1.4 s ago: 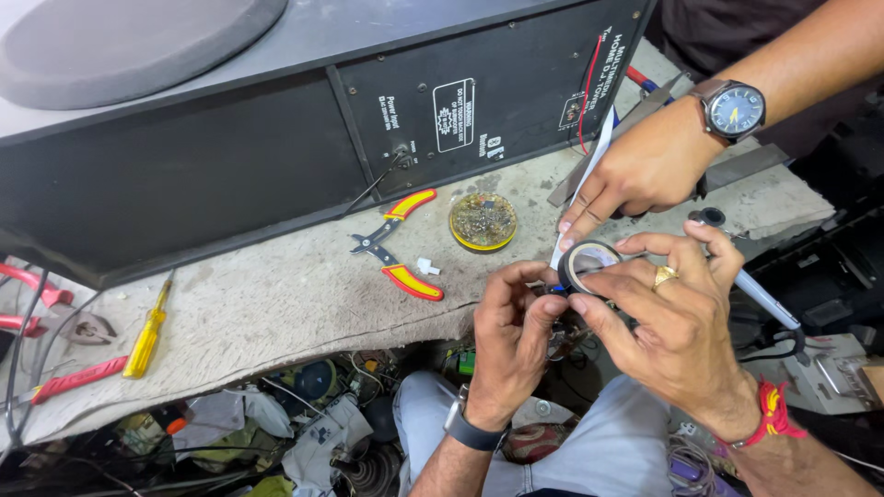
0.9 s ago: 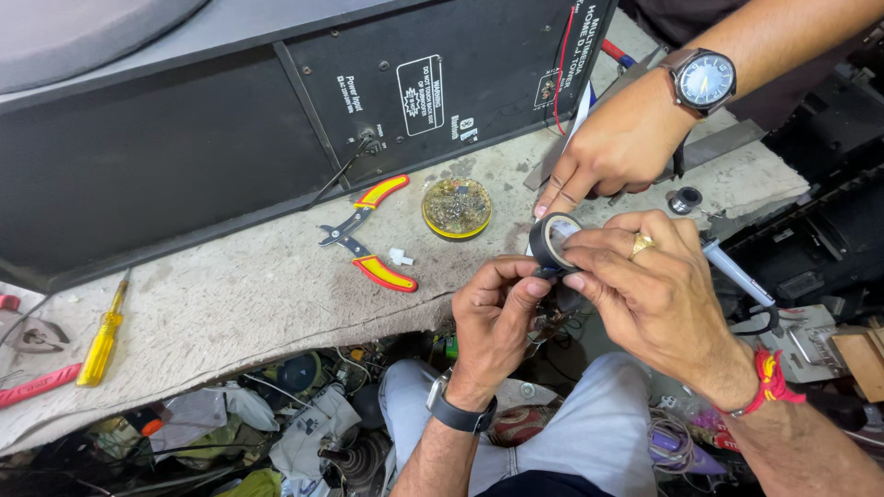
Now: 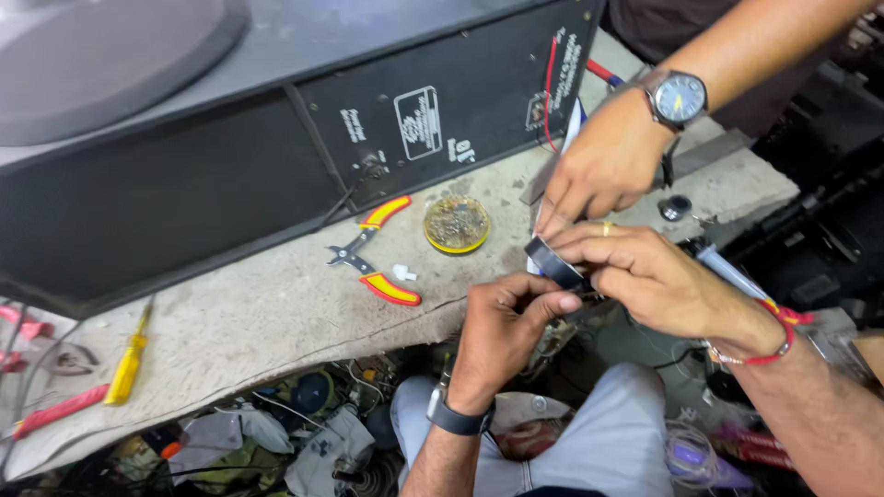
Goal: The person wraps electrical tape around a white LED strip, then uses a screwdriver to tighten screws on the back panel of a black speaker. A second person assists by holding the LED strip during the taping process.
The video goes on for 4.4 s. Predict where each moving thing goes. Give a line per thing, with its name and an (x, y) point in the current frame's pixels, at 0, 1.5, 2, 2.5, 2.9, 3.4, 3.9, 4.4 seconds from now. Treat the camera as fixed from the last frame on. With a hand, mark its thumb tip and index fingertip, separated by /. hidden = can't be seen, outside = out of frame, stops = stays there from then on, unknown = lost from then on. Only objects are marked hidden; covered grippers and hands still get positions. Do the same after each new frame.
black electrical tape roll: (555, 264) (597, 297) (601, 305) (585, 284) (573, 293) (573, 301) (562, 308) (580, 293)
left hand: (569, 300)/(561, 299) (559, 296)/(568, 261) (561, 293)/(566, 266) (553, 300)/(554, 269) (539, 300)/(537, 292) (534, 322)/(514, 281) (522, 319)/(516, 306) (544, 310)/(520, 292)
right hand: (597, 282)/(553, 268) (581, 326)/(603, 307) (575, 326)/(598, 320) (569, 318)/(587, 304) (557, 328)/(572, 309) (555, 337)/(570, 318) (545, 343)/(556, 323) (564, 334)/(584, 307)

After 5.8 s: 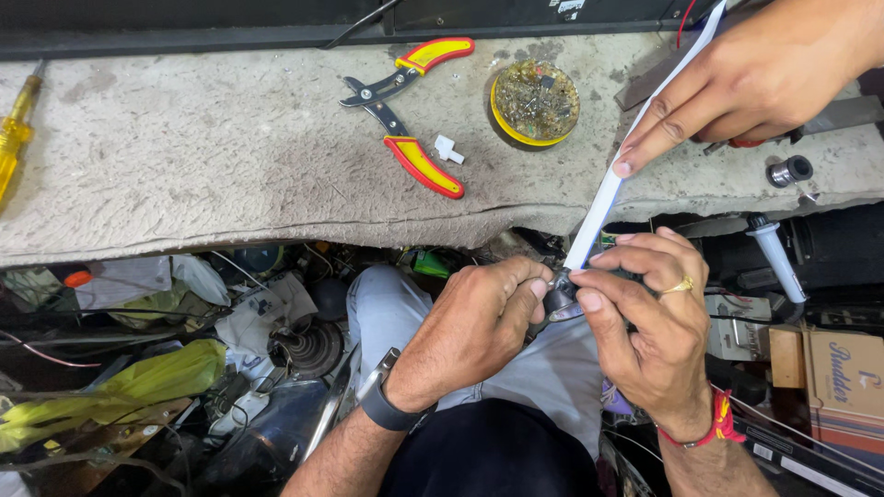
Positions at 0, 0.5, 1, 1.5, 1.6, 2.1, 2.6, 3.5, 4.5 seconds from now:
black electrical tape roll: (566, 304) (567, 307) (545, 290) (523, 274) (523, 274) (535, 291) (545, 306) (565, 302) (569, 261)
white LED strip: (597, 215) (595, 218) (590, 222) (588, 221) (588, 216) (579, 216) (572, 219) (562, 223) (599, 196)
left hand: (537, 291)/(548, 282) (536, 292)/(547, 285) (526, 297)/(518, 278) (526, 297)/(518, 292) (534, 298)/(512, 280) (534, 281)/(526, 269) (527, 274)/(525, 283) (530, 273)/(522, 286) (546, 273)/(552, 279)
right hand: (578, 290)/(580, 276) (572, 278)/(593, 243) (558, 269)/(588, 245) (555, 270)/(590, 252) (550, 270)/(585, 249) (546, 269)/(580, 249) (572, 276)/(557, 263) (566, 338)/(598, 292) (584, 300)/(597, 253)

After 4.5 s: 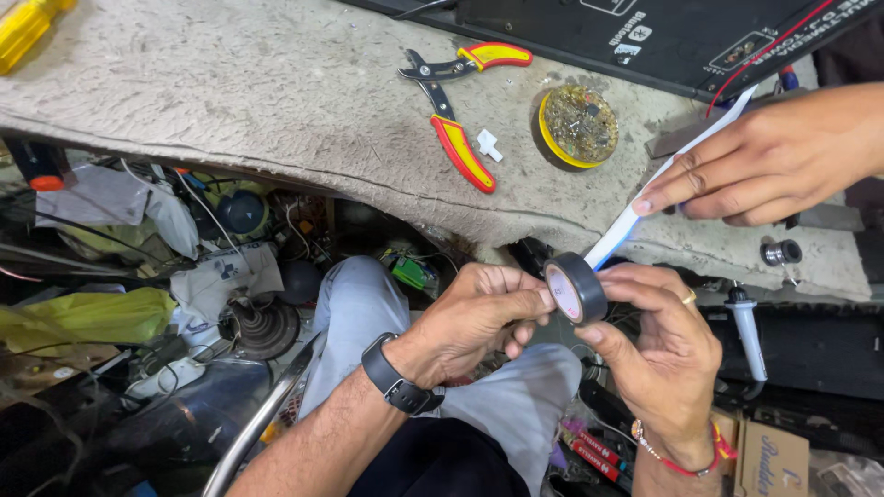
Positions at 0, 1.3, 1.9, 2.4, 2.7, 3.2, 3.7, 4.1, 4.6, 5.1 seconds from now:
black electrical tape roll: (575, 289) (568, 324) (594, 367) (588, 323) (514, 287) (513, 272) (511, 271) (521, 267) (527, 272) hidden
white LED strip: (615, 235) (601, 254) (600, 255) (614, 242) (630, 224) (607, 249) (605, 247) (603, 249) (595, 252) (582, 251)
left hand: (548, 297)/(550, 305) (557, 302)/(549, 298) (556, 304)/(553, 302) (554, 304)/(558, 298) (544, 300)/(549, 305) (545, 303)/(546, 305) (545, 302)/(546, 304) (538, 301)/(544, 310) (544, 296)/(535, 313) (534, 300)/(529, 309)
right hand: (580, 331)/(605, 286) (568, 339)/(559, 320) (609, 393)/(615, 328) (616, 313)/(587, 278) (606, 266)/(577, 265) (604, 286)/(604, 293) (552, 284)/(537, 264) (536, 284)/(531, 269) (558, 294)/(549, 277) (552, 307)/(529, 283)

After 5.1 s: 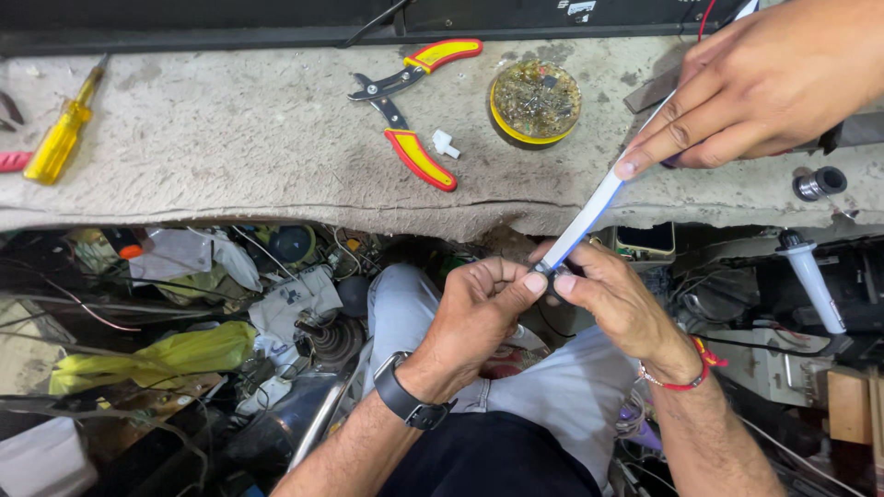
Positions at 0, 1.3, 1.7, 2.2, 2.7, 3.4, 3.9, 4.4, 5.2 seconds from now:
black electrical tape roll: hidden hidden hidden hidden hidden (558, 305) (524, 259) (523, 261) (568, 273)
left hand: (539, 278)/(540, 288) (550, 282)/(544, 277) (548, 276)/(548, 250) (558, 284)/(550, 268) (550, 285)/(546, 266) (542, 290)/(532, 248) (555, 297)/(496, 237) (550, 294)/(501, 230) (556, 287)/(551, 249)
right hand: (561, 282)/(538, 262) (556, 283)/(550, 277) (560, 281)/(555, 272) (578, 284)/(573, 287) (581, 294)/(579, 290) (583, 353)/(570, 279) (603, 254)/(618, 265) (574, 270)/(545, 267) (569, 304)/(533, 246)

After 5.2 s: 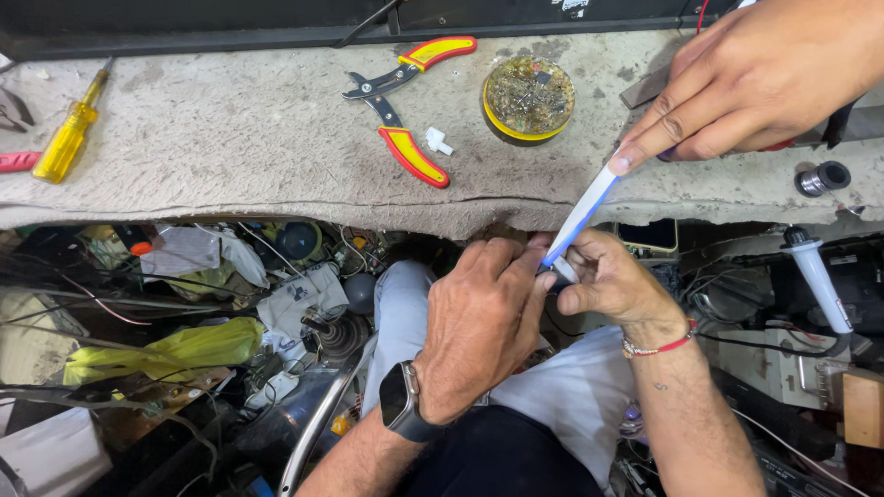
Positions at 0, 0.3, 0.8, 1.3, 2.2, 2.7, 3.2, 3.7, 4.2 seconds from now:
black electrical tape roll: (565, 271) (570, 270) (579, 277) (590, 282) (587, 276) (592, 268) (585, 293) (575, 328) (497, 268)
left hand: (550, 284)/(545, 246) (543, 282)/(544, 247) (543, 281)/(536, 257) (548, 284)/(537, 262) (548, 266)/(560, 254) (545, 270)/(551, 257) (558, 274)/(554, 265) (544, 299)/(517, 242) (531, 317)/(461, 249)
right hand: (565, 301)/(531, 243) (557, 288)/(531, 253) (560, 279)/(552, 262) (570, 282)/(573, 280) (552, 266)/(569, 251) (548, 265)/(550, 266) (567, 282)/(580, 276) (567, 374)/(557, 293) (550, 349)/(538, 283)

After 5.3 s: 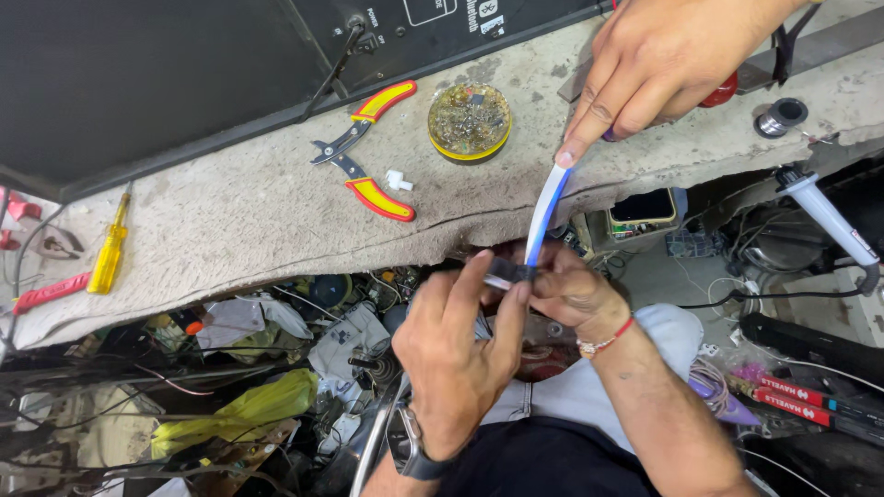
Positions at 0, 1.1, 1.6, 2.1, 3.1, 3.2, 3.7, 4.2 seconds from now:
black electrical tape roll: (506, 273) (562, 288) (581, 298) (600, 306) (580, 284) (576, 293) (643, 337) (655, 344)
white LED strip: (546, 210) (542, 207) (545, 205) (559, 207) (544, 198) (546, 185) (583, 188) (596, 185)
left hand: (518, 296)/(484, 259) (537, 269)/(525, 263) (540, 269)/(532, 264) (560, 263)/(560, 255) (533, 243)/(546, 241) (534, 252)/(551, 248) (572, 292)/(593, 295) (604, 299)/(604, 296)
right hand: (538, 284)/(505, 257) (545, 292)/(546, 278) (551, 299)/(553, 285) (565, 315)/(575, 283) (536, 306)/(550, 259) (538, 318)/(550, 266) (604, 346)/(605, 311) (620, 342)/(633, 314)

